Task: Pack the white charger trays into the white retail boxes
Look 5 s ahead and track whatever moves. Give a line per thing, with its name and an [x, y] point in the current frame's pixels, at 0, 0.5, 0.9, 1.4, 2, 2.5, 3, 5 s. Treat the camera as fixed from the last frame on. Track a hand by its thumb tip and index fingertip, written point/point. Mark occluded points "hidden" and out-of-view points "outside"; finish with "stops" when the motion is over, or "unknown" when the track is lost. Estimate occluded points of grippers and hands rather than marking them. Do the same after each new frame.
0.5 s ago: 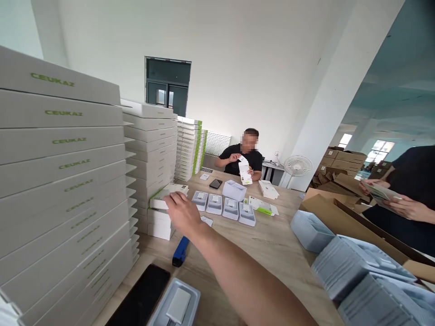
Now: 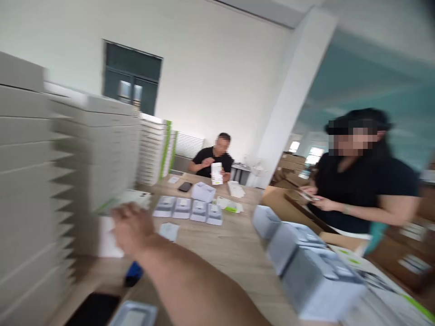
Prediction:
white charger tray: [134, 316] [134, 316] outside [180, 277] [231, 207] stops
white and green retail box: [374, 281] [374, 281] [374, 281] [374, 281] [412, 304] [391, 232] [244, 281] [234, 254]
right hand: [107, 229]/[110, 216] [238, 283]/[232, 256] outside/[275, 314] outside/[276, 320] [398, 314]/[398, 312] outside/[423, 282] [259, 257]/[260, 226] [256, 256]/[241, 254]

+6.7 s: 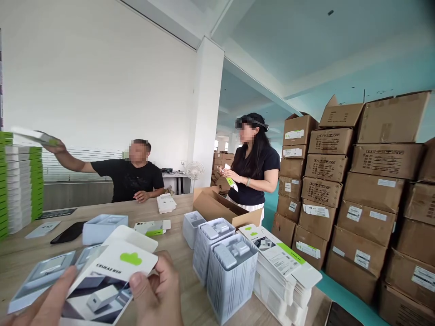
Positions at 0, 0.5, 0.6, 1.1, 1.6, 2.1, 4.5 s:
white and green retail box: [109, 283] [112, 290] [111, 291] outside [113, 293] [98, 307] outside
right hand: [124, 283]/[129, 266] [140, 278]/[142, 256] [135, 281]/[131, 265] outside/[130, 304] [133, 295]/[125, 301] [138, 281]/[131, 272] outside

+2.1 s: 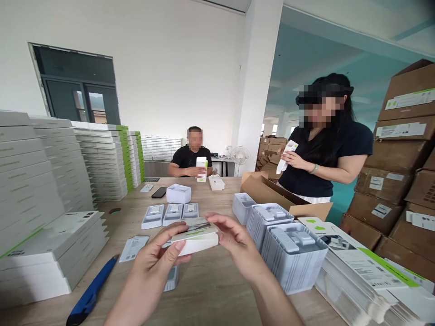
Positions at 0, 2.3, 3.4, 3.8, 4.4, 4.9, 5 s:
white charger tray: [170, 276] [170, 276] [170, 276] [163, 246] [204, 305] [199, 304] outside
white and green retail box: [192, 239] outside outside outside outside outside outside
left hand: [183, 237]/[186, 227] outside/[148, 325] outside outside outside outside outside/[116, 320]
right hand: [216, 232]/[209, 223] [131, 262]/[128, 262] [180, 262]/[176, 254] [158, 263]/[160, 264] outside/[193, 285] outside/[213, 287] outside/[208, 299]

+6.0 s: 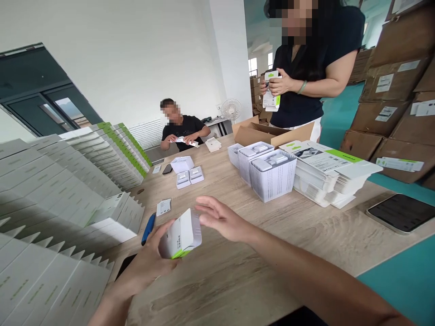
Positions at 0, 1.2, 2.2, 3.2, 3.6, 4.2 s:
white and green retail box: [180, 235] [192, 245] [190, 239] [180, 233] [184, 216] [189, 223]
left hand: [178, 256]/[175, 222] [195, 218]/[197, 214] [208, 240]/[201, 217] [201, 227]/[188, 210] [180, 214]/[183, 208] [185, 219]/[190, 213]
right hand: [200, 226]/[195, 203] [211, 204]/[207, 207] [206, 217]/[209, 217] [199, 224]/[193, 214] [207, 227]/[191, 222] [208, 226]/[203, 206]

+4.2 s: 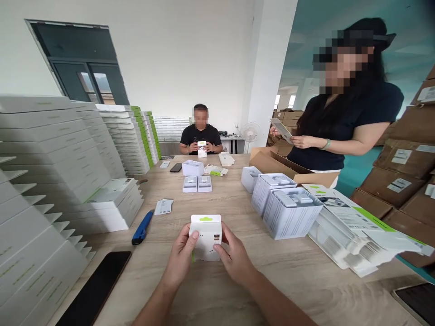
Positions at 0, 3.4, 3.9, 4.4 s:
white and green retail box: [206, 238] [112, 178] stops
white and green retail box: [343, 213] [188, 226] [184, 203] [196, 208]
right hand: [215, 246]/[215, 221] [191, 224]/[201, 207] [203, 221]/[201, 210] [214, 202]/[218, 187]

